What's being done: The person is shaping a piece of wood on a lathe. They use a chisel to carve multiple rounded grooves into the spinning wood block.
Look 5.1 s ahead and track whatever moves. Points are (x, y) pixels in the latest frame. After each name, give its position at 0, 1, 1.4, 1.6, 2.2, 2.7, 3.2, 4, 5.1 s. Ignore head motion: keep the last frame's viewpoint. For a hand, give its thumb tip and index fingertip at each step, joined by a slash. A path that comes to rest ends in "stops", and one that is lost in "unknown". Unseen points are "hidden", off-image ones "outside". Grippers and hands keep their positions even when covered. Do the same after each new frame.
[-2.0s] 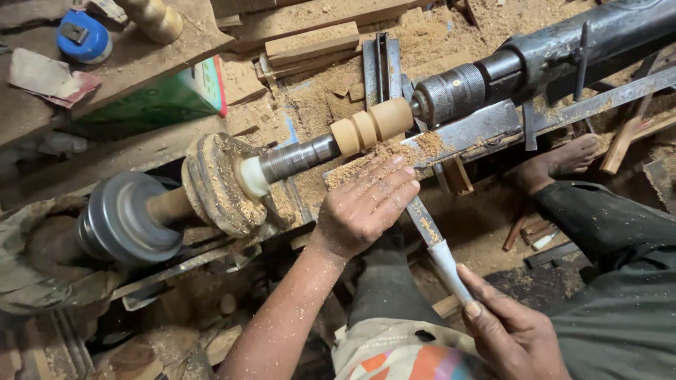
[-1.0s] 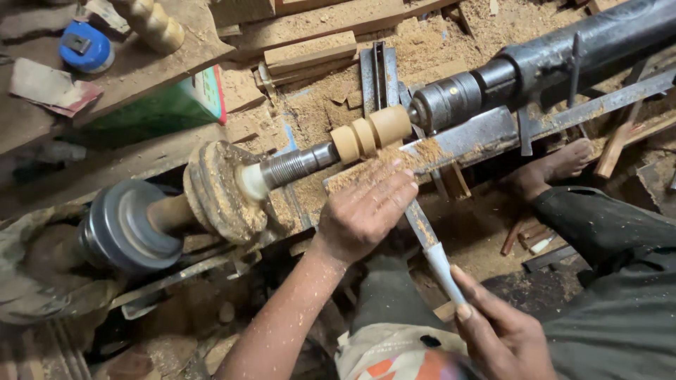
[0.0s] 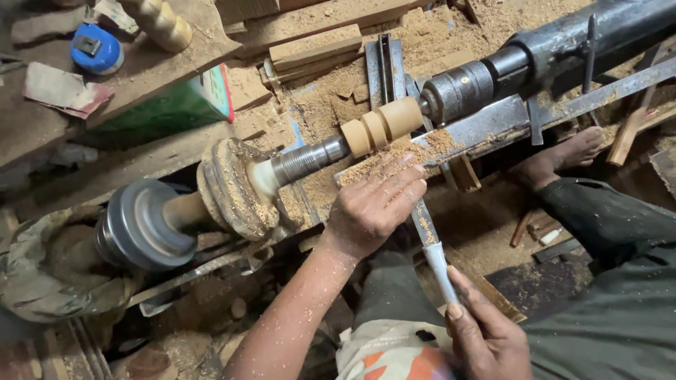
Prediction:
flat steel chisel with long white handle: (429, 239) (445, 235) (445, 234) (446, 234) (445, 233) (449, 231) (448, 231) stops
left hand: (410, 195)/(418, 184) (422, 196)/(432, 186) (422, 193)/(430, 182) stops
right hand: (451, 312)/(454, 275) (474, 304)/(469, 267) (474, 303)/(471, 267) (473, 305)/(470, 267) (470, 301)/(467, 264) (477, 301)/(472, 265) (476, 300)/(471, 263) (471, 305)/(467, 268) (468, 305)/(466, 266)

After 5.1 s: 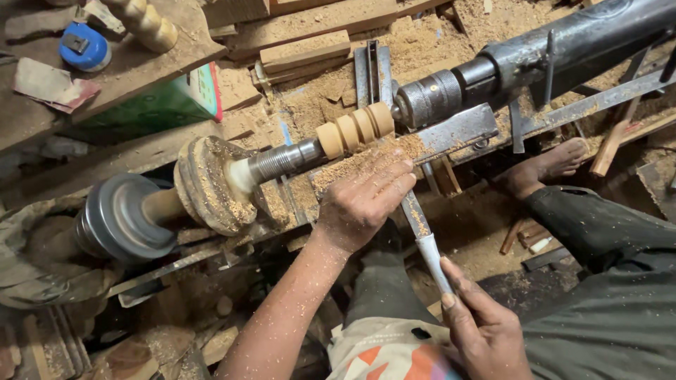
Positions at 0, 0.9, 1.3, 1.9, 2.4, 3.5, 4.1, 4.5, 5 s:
flat steel chisel with long white handle: (421, 230) (429, 227) (427, 226) (420, 223) (417, 228) (429, 223) (424, 225) (424, 224) (434, 224)
left hand: (393, 188)/(407, 177) (397, 187)/(409, 179) (395, 185)/(408, 175) (391, 184)/(406, 174) (392, 187)/(405, 178) (405, 179)/(416, 172) stops
right hand: (446, 302)/(446, 265) (461, 295)/(454, 259) (460, 295)/(454, 261) (444, 291)/(440, 253) (437, 298)/(440, 260) (450, 294)/(448, 256) (443, 295)/(443, 260) (443, 294)/(442, 257) (463, 292)/(456, 257)

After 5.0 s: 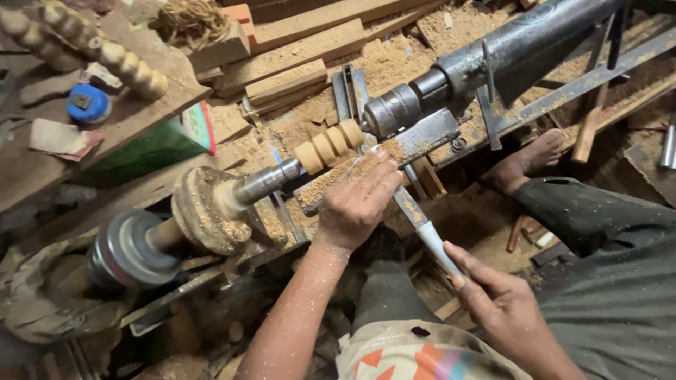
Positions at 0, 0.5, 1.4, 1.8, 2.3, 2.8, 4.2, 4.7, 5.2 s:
flat steel chisel with long white handle: (421, 222) (415, 225) (425, 221) (418, 226) (412, 227) (409, 230) (419, 228) (411, 231) (409, 231)
right hand: (459, 285)/(450, 252) (443, 290)/(438, 258) (466, 283)/(453, 249) (452, 291)/(445, 257) (442, 295)/(438, 263) (434, 298)/(432, 268) (455, 295)/(448, 264) (441, 300)/(437, 270) (435, 298)/(434, 266)

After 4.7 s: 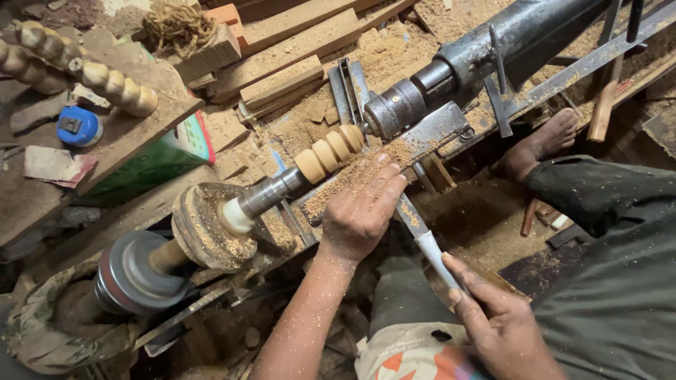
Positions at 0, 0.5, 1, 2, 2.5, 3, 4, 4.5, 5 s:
flat steel chisel with long white handle: (420, 231) (415, 230) (414, 231) (429, 218) (437, 211) (442, 215) (462, 275) (420, 174) (401, 180)
left hand: (395, 186)/(400, 176) (395, 189)/(400, 173) (397, 185)/(401, 171) (399, 180)/(402, 169) (399, 179)/(403, 168) (399, 177)/(403, 169) (381, 245)/(372, 224) (362, 317)/(350, 286) (357, 314)/(350, 283)
right hand: (455, 299)/(449, 268) (449, 298)/(445, 264) (445, 301)/(443, 266) (463, 288)/(455, 263) (472, 286)/(462, 252) (473, 282)/(462, 249) (495, 313)/(498, 296) (411, 189)/(419, 178) (464, 164)/(468, 157)

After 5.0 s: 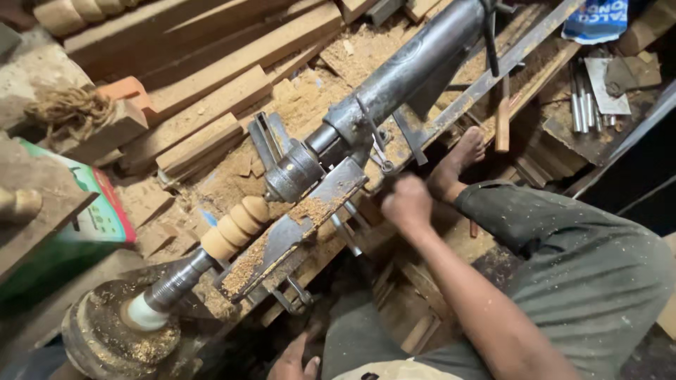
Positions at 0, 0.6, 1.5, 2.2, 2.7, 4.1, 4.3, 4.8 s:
tapered chisel with short grey handle: (352, 209) (348, 212) (343, 215) (281, 367) (281, 350) (277, 363) (281, 355) (291, 347)
left hand: (316, 362)/(305, 329) (321, 365)/(308, 338) (305, 357)/(294, 332) (293, 282)/(294, 261) (283, 272)/(285, 253) (284, 274)/(291, 260) (284, 274)/(290, 259) (289, 273)/(294, 256)
right hand: (395, 193)/(397, 186) (333, 213)/(327, 198) (366, 225)/(365, 216) (382, 320)/(364, 281) (385, 301)/(367, 271) (375, 323)/(361, 288) (382, 314)/(366, 281) (388, 304)/(370, 273)

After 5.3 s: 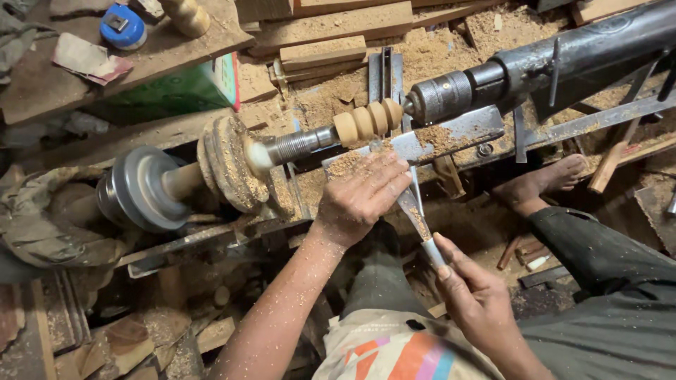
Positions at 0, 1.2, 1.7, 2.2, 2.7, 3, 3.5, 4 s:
tapered chisel with short grey handle: (417, 220) (423, 214) (435, 212) (426, 216) (421, 219) (424, 215) (440, 204) (431, 210)
left hand: (392, 186)/(407, 173) (394, 184)/(409, 172) (399, 182)/(414, 169) (402, 185)/(416, 171) (403, 182)/(416, 171) (405, 183)/(418, 171) (406, 178)/(423, 165) (410, 180)/(427, 166)
right hand: (442, 273)/(438, 241) (449, 268)/(444, 235) (464, 259)/(454, 227) (448, 272)/(445, 240) (436, 272)/(435, 239) (441, 269)/(440, 238) (470, 259)/(462, 226) (455, 270)/(452, 238)

